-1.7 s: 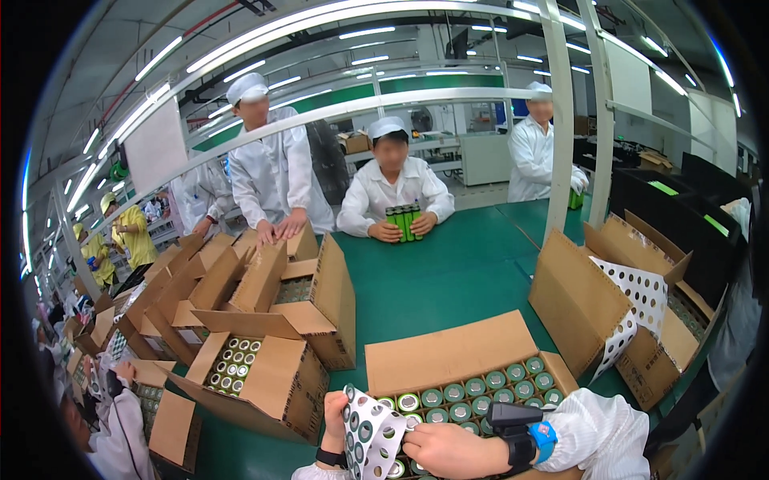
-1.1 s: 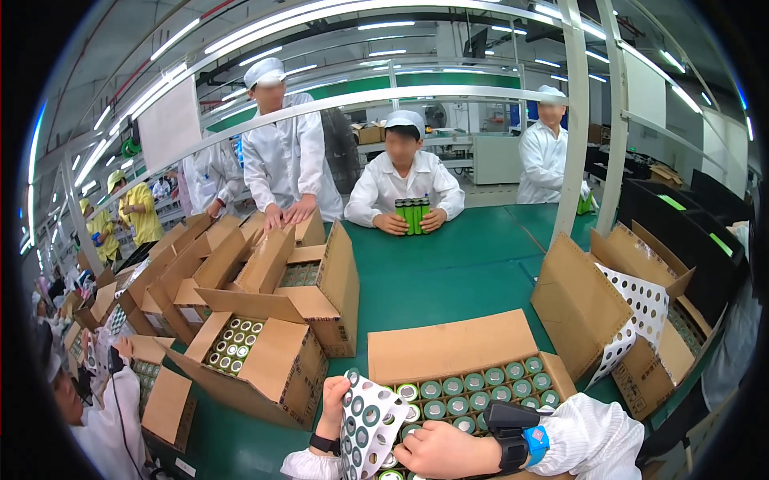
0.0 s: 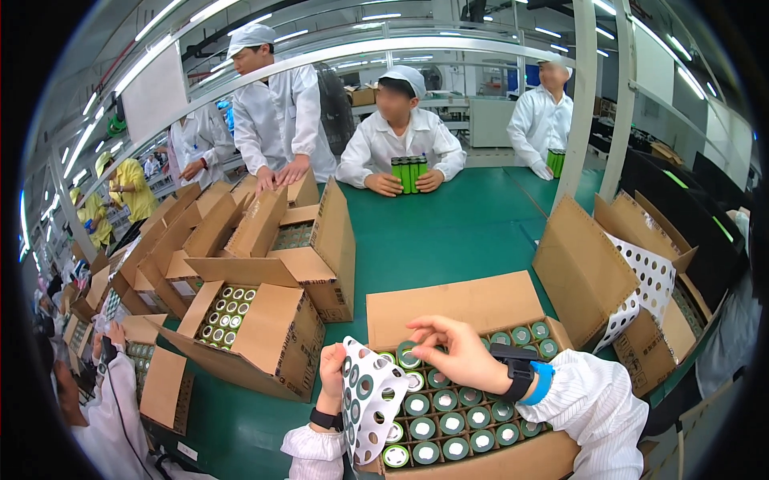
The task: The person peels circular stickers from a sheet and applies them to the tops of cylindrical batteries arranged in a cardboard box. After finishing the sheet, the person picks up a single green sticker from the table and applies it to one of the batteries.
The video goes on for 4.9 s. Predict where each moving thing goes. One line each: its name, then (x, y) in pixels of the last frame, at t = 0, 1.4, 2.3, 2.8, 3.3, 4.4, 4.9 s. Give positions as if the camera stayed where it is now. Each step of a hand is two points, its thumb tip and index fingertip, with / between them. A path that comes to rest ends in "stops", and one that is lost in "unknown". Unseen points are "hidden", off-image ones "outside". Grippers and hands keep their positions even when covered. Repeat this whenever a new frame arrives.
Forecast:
green ring sticker: (408, 355) (406, 367) (406, 370) (413, 381) stops
right hand: (418, 354)/(411, 327) (418, 365)/(418, 359) (413, 364)/(418, 364) (417, 369)/(421, 370) stops

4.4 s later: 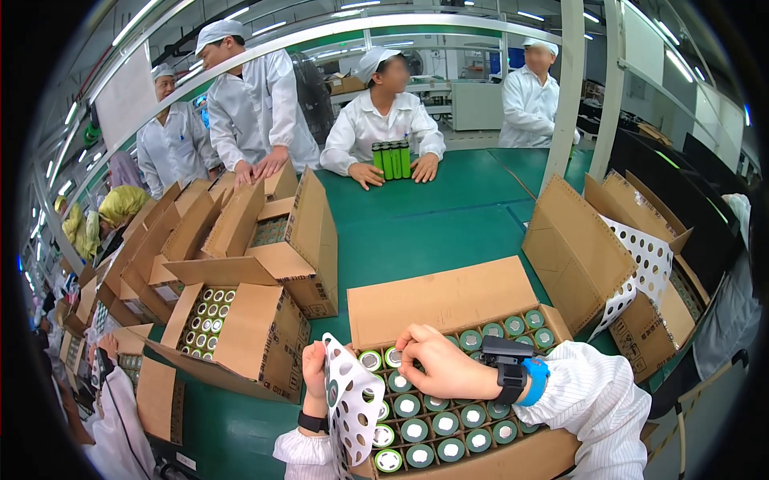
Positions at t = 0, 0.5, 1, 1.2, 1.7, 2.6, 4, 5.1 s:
white sticker sheet with green rings: (352, 402) (352, 401) (352, 401) (350, 400) (350, 395) (363, 398) (364, 393) (344, 353)
green ring sticker: hidden hidden hidden hidden hidden hidden (399, 355) (395, 330)
left hand: (310, 338)/(341, 365) (311, 341)/(344, 363) (312, 339)/(344, 361) (311, 339)/(342, 359) (307, 337)/(343, 358) (337, 340)/(347, 355) (342, 353)/(342, 367) (323, 327)/(335, 331)
right hand: (407, 368)/(410, 369) (408, 367)/(410, 367) (406, 368)/(405, 364) (405, 370)/(409, 363) (402, 393)/(401, 387) (413, 412)/(430, 406) (401, 352)/(401, 343) (408, 325)/(411, 322)

